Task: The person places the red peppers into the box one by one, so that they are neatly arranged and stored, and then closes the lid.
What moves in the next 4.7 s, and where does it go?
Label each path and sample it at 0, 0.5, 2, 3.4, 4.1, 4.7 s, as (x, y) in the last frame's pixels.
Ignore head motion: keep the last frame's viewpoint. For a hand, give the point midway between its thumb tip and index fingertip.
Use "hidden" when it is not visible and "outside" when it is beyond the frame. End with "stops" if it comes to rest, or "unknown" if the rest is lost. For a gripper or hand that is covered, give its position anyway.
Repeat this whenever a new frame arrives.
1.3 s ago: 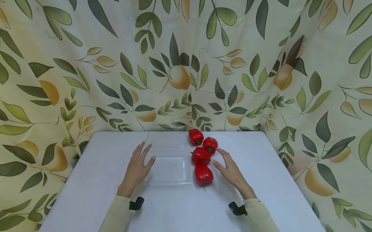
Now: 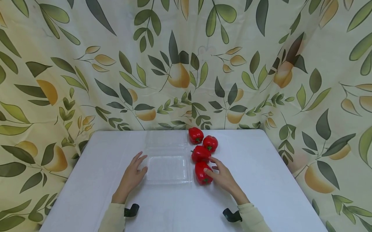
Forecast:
red bell pepper: (203, 173) (203, 173) (206, 169) (190, 161) (173, 159) (166, 157)
right hand: (213, 164) (210, 168) (211, 167) (195, 161) (180, 157) (173, 156)

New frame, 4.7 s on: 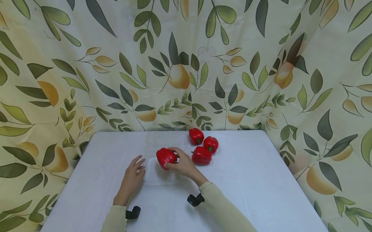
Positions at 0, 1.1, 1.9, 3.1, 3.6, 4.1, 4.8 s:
red bell pepper: (166, 158) (157, 164) (156, 159) stops
right hand: (173, 157) (164, 161) (166, 157) (172, 147) (177, 144) (186, 146) (200, 149)

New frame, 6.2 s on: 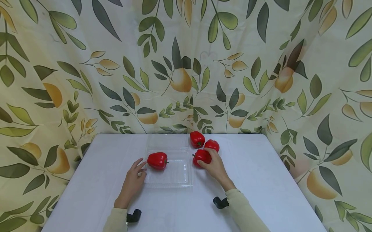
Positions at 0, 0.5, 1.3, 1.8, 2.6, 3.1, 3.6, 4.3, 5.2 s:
red bell pepper: (202, 159) (202, 159) (202, 160) (203, 159) (201, 157) (198, 156) (194, 155) (192, 158) (189, 160)
right hand: (207, 156) (206, 157) (206, 158) (208, 157) (207, 154) (204, 154) (202, 155) (199, 157) (195, 156)

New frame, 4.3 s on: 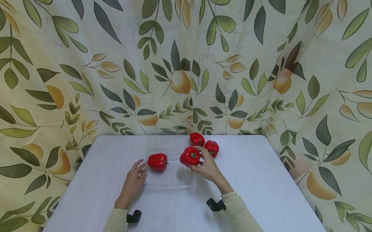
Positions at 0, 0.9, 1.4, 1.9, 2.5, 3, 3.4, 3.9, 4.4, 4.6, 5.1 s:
red bell pepper: (190, 157) (187, 160) (185, 160) (183, 160) (180, 162) (177, 162) stops
right hand: (198, 157) (194, 157) (194, 157) (191, 158) (188, 162) (185, 161) (185, 161) (182, 161) (185, 162) stops

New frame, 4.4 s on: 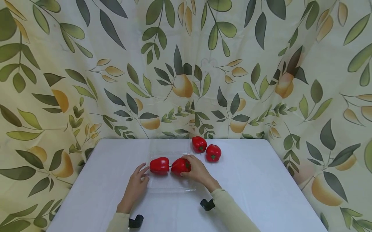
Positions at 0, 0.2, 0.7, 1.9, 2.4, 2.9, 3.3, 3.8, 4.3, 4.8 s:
right hand: (187, 166) (187, 165) (187, 166) (192, 161) (197, 156) (206, 153) (215, 152) (223, 152) (228, 151) (225, 148)

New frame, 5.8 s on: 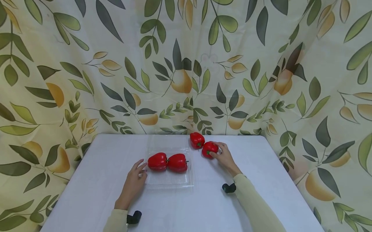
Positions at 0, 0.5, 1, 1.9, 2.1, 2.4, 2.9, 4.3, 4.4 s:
red bell pepper: (210, 150) (210, 150) (210, 155) (211, 157) (212, 157) (213, 156) (214, 152) (202, 155) (200, 156)
right hand: (218, 147) (218, 149) (216, 151) (217, 155) (218, 154) (219, 153) (220, 149) (207, 153) (206, 153)

